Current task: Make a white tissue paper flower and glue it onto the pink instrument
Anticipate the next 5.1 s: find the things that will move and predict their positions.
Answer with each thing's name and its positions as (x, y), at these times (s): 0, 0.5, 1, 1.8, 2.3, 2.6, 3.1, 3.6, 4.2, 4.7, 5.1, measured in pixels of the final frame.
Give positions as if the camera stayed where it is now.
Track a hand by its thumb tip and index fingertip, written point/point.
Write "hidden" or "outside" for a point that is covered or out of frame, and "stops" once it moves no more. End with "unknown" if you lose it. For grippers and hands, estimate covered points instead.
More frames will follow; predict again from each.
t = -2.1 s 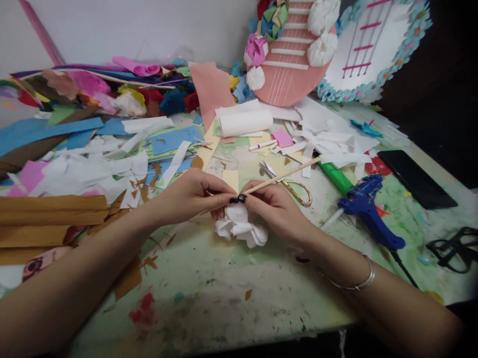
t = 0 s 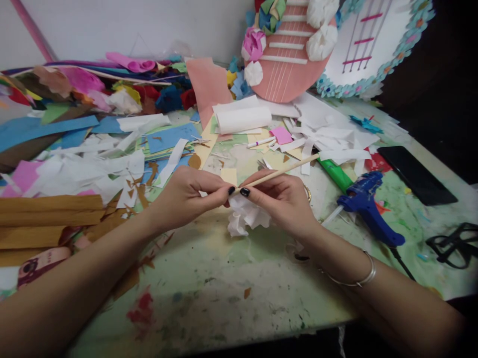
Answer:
white tissue paper flower: (246, 214) (245, 214) (241, 222) (240, 226) (242, 219) (241, 217) (240, 217) (240, 217) (237, 213) (242, 200) (242, 201)
thin wooden stick: (261, 180) (258, 181) (258, 184) (253, 190) (250, 190) (250, 190) (251, 188) (250, 189) (247, 186) (255, 173) (254, 175)
left hand: (231, 190)/(229, 207) (233, 197)/(237, 200) (236, 198)/(236, 195) (235, 208)/(231, 205) (232, 190)/(239, 192) (233, 191)/(237, 194) (234, 194)/(234, 188) (233, 192)/(233, 192) (230, 191)/(229, 186) (235, 187)/(239, 180) (234, 188)/(242, 188)
right hand: (243, 191)/(238, 193) (241, 192)/(236, 196) (240, 189)/(239, 191) (236, 199)/(239, 198) (243, 197)/(242, 192) (245, 197)/(243, 192) (244, 188)/(243, 189) (246, 193)/(241, 192) (246, 190)/(240, 187) (247, 189)/(246, 186) (247, 193)/(247, 189)

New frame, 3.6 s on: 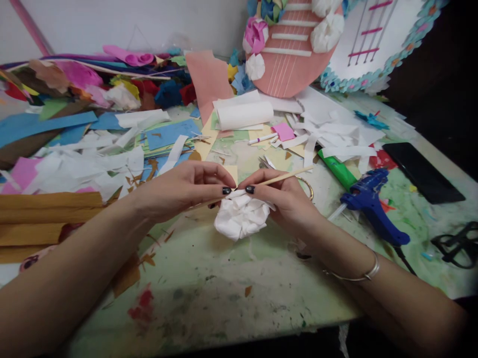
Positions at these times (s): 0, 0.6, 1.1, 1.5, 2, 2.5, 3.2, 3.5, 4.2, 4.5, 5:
white tissue paper flower: (241, 215) (238, 211) (243, 198) (243, 198) (243, 198) (235, 187) (234, 185) (233, 185) (244, 199) (244, 201) (245, 195)
thin wooden stick: (252, 187) (248, 183) (257, 170) (255, 172) (251, 179) (234, 167) (231, 169) (230, 167) (255, 179) (259, 178) (250, 170)
left hand: (234, 190)/(234, 190) (231, 189)/(230, 183) (236, 185)/(240, 178) (235, 186)/(243, 185) (235, 191)/(237, 191) (225, 184)/(225, 177) (226, 185)/(224, 179) (225, 185)/(223, 178) (236, 198)/(238, 196) (236, 200)/(239, 198) (232, 194)/(237, 190)
right hand: (247, 191)/(242, 189) (247, 188)/(241, 184) (248, 187)/(248, 184) (248, 191)/(248, 187) (259, 171)/(245, 170) (266, 161)/(285, 123) (263, 162)/(258, 157) (263, 162)/(257, 158) (273, 158)/(271, 165) (275, 159)/(271, 166) (277, 154)/(270, 157)

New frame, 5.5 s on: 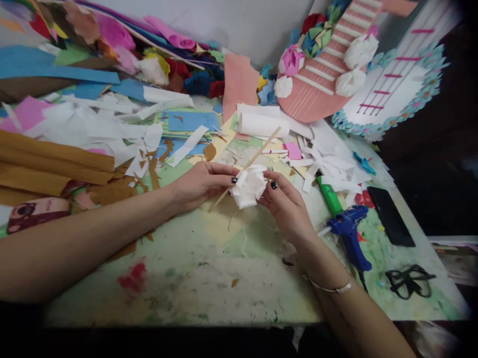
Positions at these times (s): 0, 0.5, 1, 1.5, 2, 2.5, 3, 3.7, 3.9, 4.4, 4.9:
white tissue paper flower: (249, 187) (251, 190) (253, 193) (253, 195) (253, 205) (260, 217) (256, 203) (260, 188) (253, 198) (253, 197) (251, 205)
thin wooden stick: (245, 169) (248, 172) (248, 176) (248, 177) (248, 192) (263, 194) (386, 176) (287, 203) (275, 198) stops
left hand: (239, 183)/(243, 175) (238, 187)/(244, 179) (243, 190)/(245, 182) (244, 192)/(245, 184) (248, 201)/(248, 193) (252, 212)/(256, 203) (247, 197)/(248, 190) (243, 180)/(251, 180) (255, 197)/(256, 188) (254, 198)/(258, 189) (251, 202)/(262, 189)
right hand: (269, 183)/(263, 176) (261, 193)/(262, 179) (257, 198)/(259, 180) (256, 201)/(256, 183) (274, 183)/(265, 171) (292, 173)/(285, 173) (402, 157)/(393, 164) (264, 192)/(265, 183) (256, 196)/(256, 187) (259, 193)/(259, 191) (258, 196)/(257, 185)

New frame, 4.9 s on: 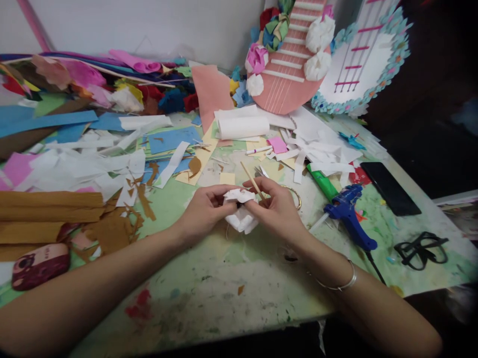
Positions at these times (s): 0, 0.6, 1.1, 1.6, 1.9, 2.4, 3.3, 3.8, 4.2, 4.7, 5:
white tissue paper flower: (241, 210) (243, 208) (242, 205) (234, 196) (232, 199) (230, 202) stops
thin wooden stick: (261, 197) (262, 197) (264, 195) (305, 166) (279, 176) (271, 174) (260, 181) (259, 181) stops
left hand: (240, 207)/(248, 193) (240, 206)/(246, 189) (239, 204)/(245, 185) (230, 197)/(222, 184) (229, 197)/(225, 185) (222, 191)/(224, 187) (218, 197)/(229, 189) (225, 185)/(226, 191) (224, 190)/(227, 191) stops
right hand: (246, 200)/(243, 189) (250, 197)/(246, 192) (251, 195)/(250, 191) (311, 149)/(296, 163) (293, 162)/(296, 162) (289, 170)/(286, 167) (277, 177)/(273, 175) (274, 178)/(271, 175) (274, 178)/(272, 176) (271, 181)/(269, 177) (277, 165)/(277, 178)

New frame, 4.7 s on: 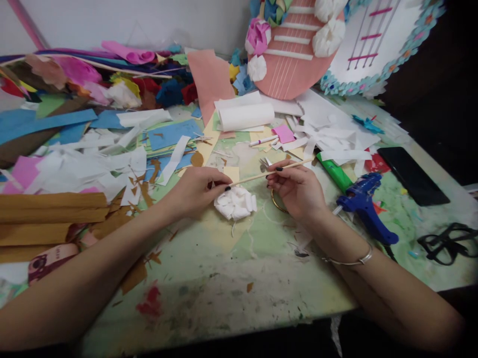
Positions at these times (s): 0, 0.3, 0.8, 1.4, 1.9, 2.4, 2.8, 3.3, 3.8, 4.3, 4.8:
white tissue paper flower: (235, 202) (236, 201) (237, 192) (234, 190) (229, 189) (228, 189) (227, 182) (231, 188) (238, 191) (238, 186) (238, 185)
thin wooden stick: (264, 175) (262, 175) (266, 171) (267, 165) (265, 169) (264, 170) (268, 186) (278, 199) (288, 190) (291, 187) (292, 188)
left hand: (227, 186)/(232, 188) (228, 187)/(231, 188) (229, 179)/(234, 180) (227, 175)/(231, 177) (225, 176)/(230, 176) (224, 176)/(228, 177) (219, 176)/(223, 179) (232, 184)/(233, 186) (236, 188)/(244, 183) (235, 187)/(243, 183) (235, 186)/(236, 181)
right hand: (278, 173)/(275, 169) (284, 155)/(285, 170) (308, 148)/(312, 155) (304, 150)/(310, 147) (298, 154)/(303, 151) (292, 160)/(295, 154) (260, 191)/(259, 188) (260, 197)/(238, 190) (266, 193)/(241, 189) stops

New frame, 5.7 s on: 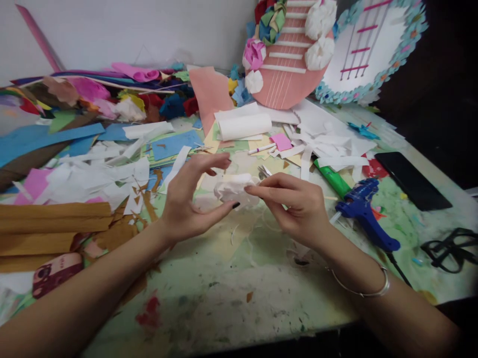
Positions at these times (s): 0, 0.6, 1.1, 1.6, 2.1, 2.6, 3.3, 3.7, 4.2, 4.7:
white tissue paper flower: (235, 189) (227, 195) (228, 202) (234, 205) (236, 204) (233, 207) (238, 204) (236, 206) (237, 215) (236, 215)
thin wooden stick: (288, 194) (305, 185) (302, 180) (291, 190) stops
left hand: (236, 201)/(233, 161) (232, 192)/(228, 180) (236, 192)/(237, 188) (238, 203)/(244, 187) (235, 211)/(240, 197) (231, 212)/(238, 201) (235, 207)/(239, 195) (233, 208)/(237, 201) (233, 215)/(232, 198) (231, 208)/(228, 206)
right hand: (270, 193)/(245, 193) (292, 182)/(273, 188) (290, 176)/(269, 170) (243, 205)/(239, 182) (248, 207)/(240, 197) (244, 209)/(238, 205) (246, 203)/(242, 195) (243, 209)/(240, 200) (251, 213)/(240, 194) (252, 213)/(248, 205)

